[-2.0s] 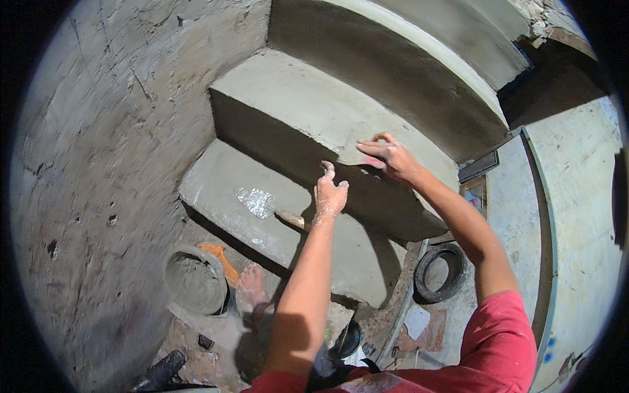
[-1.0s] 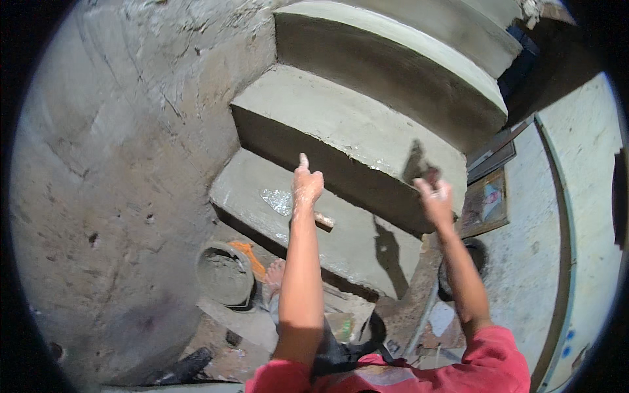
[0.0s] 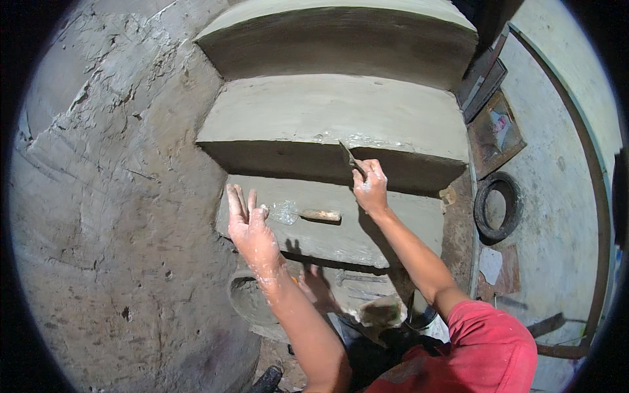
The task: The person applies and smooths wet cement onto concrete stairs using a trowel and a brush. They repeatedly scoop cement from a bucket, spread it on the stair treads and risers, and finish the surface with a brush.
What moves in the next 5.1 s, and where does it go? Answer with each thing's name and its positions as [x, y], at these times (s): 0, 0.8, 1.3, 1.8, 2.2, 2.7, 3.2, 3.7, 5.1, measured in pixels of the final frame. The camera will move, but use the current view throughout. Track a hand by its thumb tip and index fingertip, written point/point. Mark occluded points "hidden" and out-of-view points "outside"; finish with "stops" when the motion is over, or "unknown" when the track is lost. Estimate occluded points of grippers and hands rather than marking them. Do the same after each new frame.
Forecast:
red plastic scraper: [351, 159] [472, 204] [455, 302] [391, 345] [346, 347] [283, 317] [266, 304] [268, 306] [258, 316]
wooden-handled metal trowel: [300, 213] [300, 213] [300, 213] [300, 213] [300, 213] [296, 208] [287, 297] [265, 286] [265, 279]
left hand: [261, 213]/[229, 188] [322, 209]/[293, 180] [419, 318]/[406, 305] [401, 364]/[382, 355] [356, 360]/[341, 350] [291, 334]/[282, 325] [274, 316]/[267, 309] [277, 320]/[270, 315] [263, 327]/[258, 322]
right hand: [356, 172]/[356, 162] [470, 215]/[469, 207] [457, 314]/[455, 295] [403, 360]/[395, 344] [406, 324]/[400, 315] [320, 209]/[318, 193] [318, 306]/[308, 293] [300, 293]/[287, 283] [292, 299]/[288, 285]

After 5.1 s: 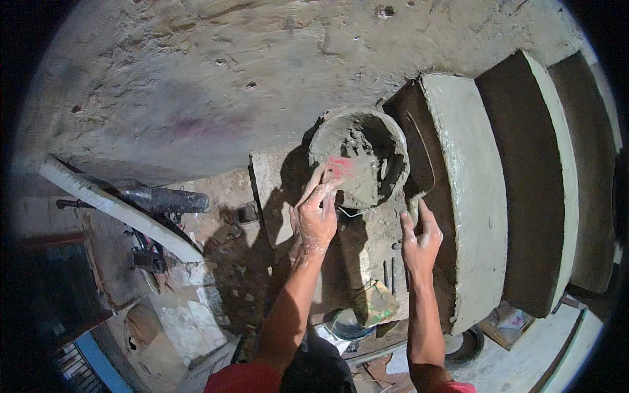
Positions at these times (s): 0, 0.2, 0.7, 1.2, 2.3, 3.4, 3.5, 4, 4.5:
red plastic scraper: [350, 176] [340, 177] [312, 163] [334, 166] [342, 185] [309, 178] [315, 178] [328, 173] [306, 164]
wooden-handled metal trowel: [428, 172] [419, 194] [386, 220] [365, 209] [385, 214] [372, 167] [368, 167] [366, 168] [375, 175]
left hand: [333, 190]/[335, 178] [331, 190]/[334, 178] [324, 189]/[296, 174] [329, 201]/[327, 172] [324, 198]/[330, 174] [296, 195]/[295, 179] [301, 194]/[302, 181] [311, 193]/[314, 181] [291, 186]/[292, 168]
right hand: [405, 217]/[418, 203] [397, 241]/[410, 229] [382, 269]/[396, 254] [383, 256]/[390, 236] [419, 249]/[410, 248] [395, 183]/[389, 164] [393, 181]/[388, 164] [386, 192]/[385, 179] [412, 214]/[403, 186]

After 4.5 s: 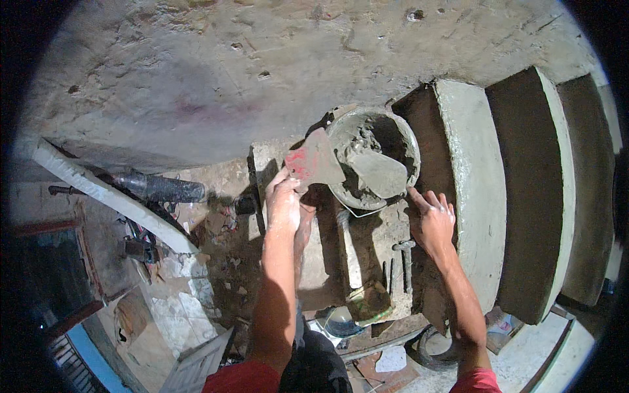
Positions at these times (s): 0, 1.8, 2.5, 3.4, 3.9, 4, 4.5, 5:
red plastic scraper: [314, 160] [421, 387] outside [562, 309] [575, 289] [576, 282] [566, 211] [549, 196]
wooden-handled metal trowel: [385, 177] [386, 201] stops
left hand: [298, 182]/[299, 163] outside/[409, 389] outside [514, 282]/[512, 266] [521, 273]/[520, 257] [523, 267]/[522, 251] [540, 249]/[533, 227] [539, 244]/[531, 223]
right hand: [417, 217]/[411, 189] outside outside [559, 321]/[559, 313] [571, 301]/[570, 294] [573, 292]/[574, 285] [561, 223]/[570, 211] [552, 208]/[553, 196]

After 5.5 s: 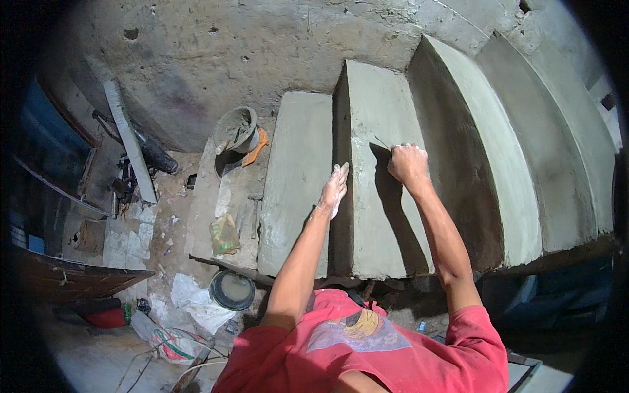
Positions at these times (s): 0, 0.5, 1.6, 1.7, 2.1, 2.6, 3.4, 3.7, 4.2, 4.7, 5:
red plastic scraper: [384, 144] [370, 120] [378, 161] [381, 143] [375, 149] [357, 134] [333, 124] [349, 121] [349, 175] [348, 223] [383, 177]
left hand: [336, 166]/[346, 165] [339, 169]/[347, 165] [338, 168]/[347, 165] [338, 169]/[347, 165] [337, 169]/[347, 166] [337, 168]/[348, 165] [323, 181]/[339, 178] [322, 221]/[327, 220] [316, 220]/[327, 214] [327, 223]/[336, 212] [328, 211]/[339, 202]
right hand: [396, 159]/[395, 157] [386, 129]/[376, 118] [391, 171]/[382, 157] [392, 160]/[383, 144] [391, 160]/[384, 151] [374, 144]/[361, 134] [344, 133]/[343, 129] [334, 145]/[334, 138] [342, 193]/[344, 185] [360, 241]/[347, 234] [403, 196]/[386, 174]

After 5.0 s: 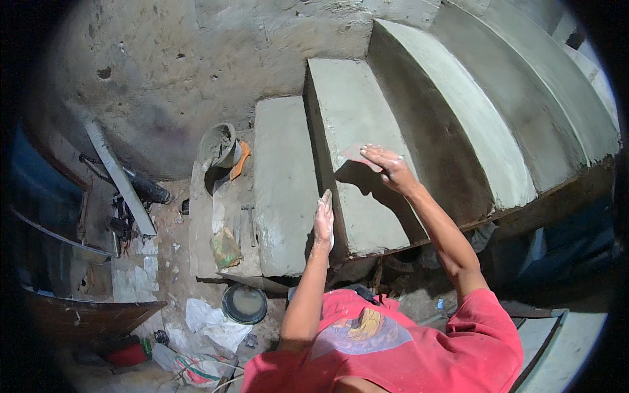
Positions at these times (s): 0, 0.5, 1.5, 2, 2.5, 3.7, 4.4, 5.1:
red plastic scraper: [360, 156] [369, 174] [373, 177] [323, 68] [318, 58] [332, 126] [314, 59] [324, 106]
left hand: [316, 201]/[326, 192] [318, 202]/[326, 194] [320, 206]/[329, 200] [323, 189]/[329, 184] [308, 111]/[314, 112] [301, 113]/[315, 112] [306, 115]/[320, 117] [300, 120]/[317, 122]
right hand: [384, 170]/[362, 152] [389, 179]/[374, 168] [384, 174]/[382, 171] [335, 75]/[326, 68] [328, 64]/[324, 61] [353, 140]/[339, 126] [324, 62]/[321, 61] [339, 111]/[335, 111]

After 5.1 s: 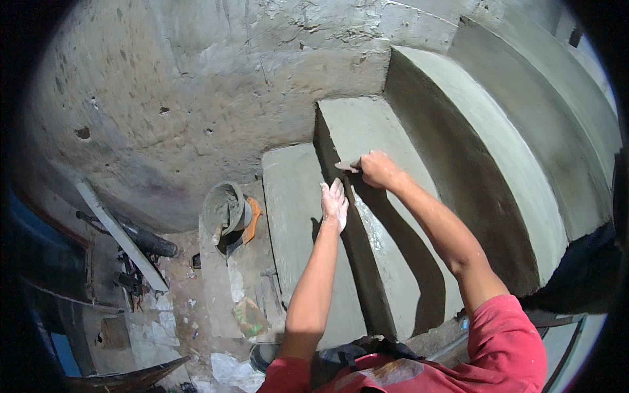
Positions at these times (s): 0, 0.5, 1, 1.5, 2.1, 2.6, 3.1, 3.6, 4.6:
red plastic scraper: [347, 165] [364, 171] [333, 117] [368, 205] [351, 159] [386, 201] [449, 298] [438, 317] [396, 289]
left hand: [320, 182]/[337, 179] [321, 188]/[341, 185] [322, 193]/[342, 186] [320, 204]/[341, 197] [323, 206]/[343, 200] [323, 223]/[343, 215] [321, 270]/[343, 255] [344, 313]/[359, 294] [353, 302]/[365, 284]
right hand: [365, 170]/[360, 169] [388, 176]/[367, 163] [347, 125]/[347, 124] [392, 209]/[390, 206] [370, 166]/[371, 165] [400, 215]/[398, 211] [454, 312]/[447, 301] [450, 331]/[447, 315] [408, 297]/[406, 291]

